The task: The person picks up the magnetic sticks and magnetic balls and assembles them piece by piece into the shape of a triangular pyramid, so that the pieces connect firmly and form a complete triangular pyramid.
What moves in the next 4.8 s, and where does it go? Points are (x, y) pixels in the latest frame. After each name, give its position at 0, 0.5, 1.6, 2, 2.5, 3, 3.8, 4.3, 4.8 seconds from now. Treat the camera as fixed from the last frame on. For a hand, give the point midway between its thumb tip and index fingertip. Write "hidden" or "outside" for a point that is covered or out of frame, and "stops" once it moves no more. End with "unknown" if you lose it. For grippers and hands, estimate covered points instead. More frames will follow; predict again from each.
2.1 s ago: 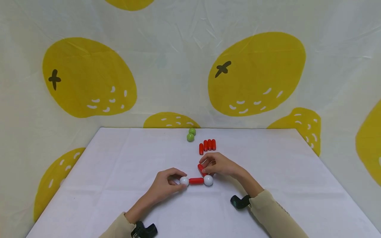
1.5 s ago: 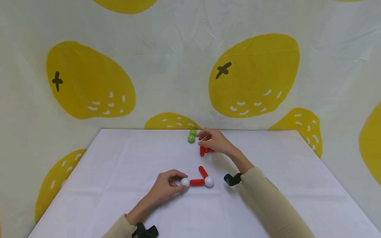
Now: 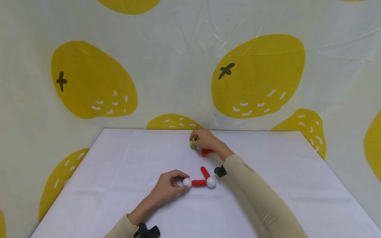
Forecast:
green magnetic ball: (193, 144) (193, 145) (202, 158) (202, 161) (201, 163) (200, 164) stops
right hand: (194, 143) (194, 145) (203, 159) (203, 162) (202, 164) (202, 167) stops

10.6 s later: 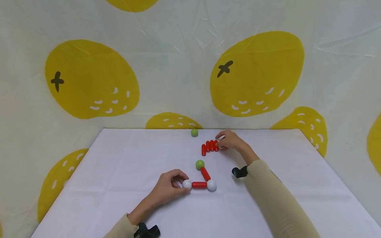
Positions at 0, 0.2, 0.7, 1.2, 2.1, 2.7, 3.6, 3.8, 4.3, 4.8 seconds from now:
red magnetic stick: (216, 145) (216, 146) (217, 146) (214, 146) (194, 171) stops
right hand: (220, 142) (220, 143) (220, 143) (216, 143) (198, 168) (201, 166) (206, 167) (206, 168) (205, 165) (206, 164)

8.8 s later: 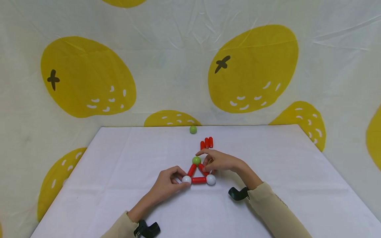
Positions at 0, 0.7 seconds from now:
right hand: (203, 164) (218, 141)

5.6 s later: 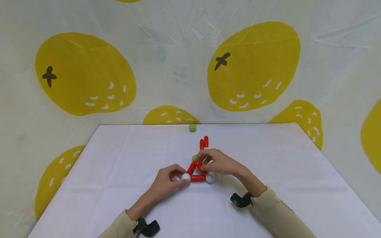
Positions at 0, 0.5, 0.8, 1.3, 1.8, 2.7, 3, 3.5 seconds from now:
right hand: (201, 166) (201, 166) (201, 166) (200, 167) (200, 164) (203, 166) (204, 164) (215, 141)

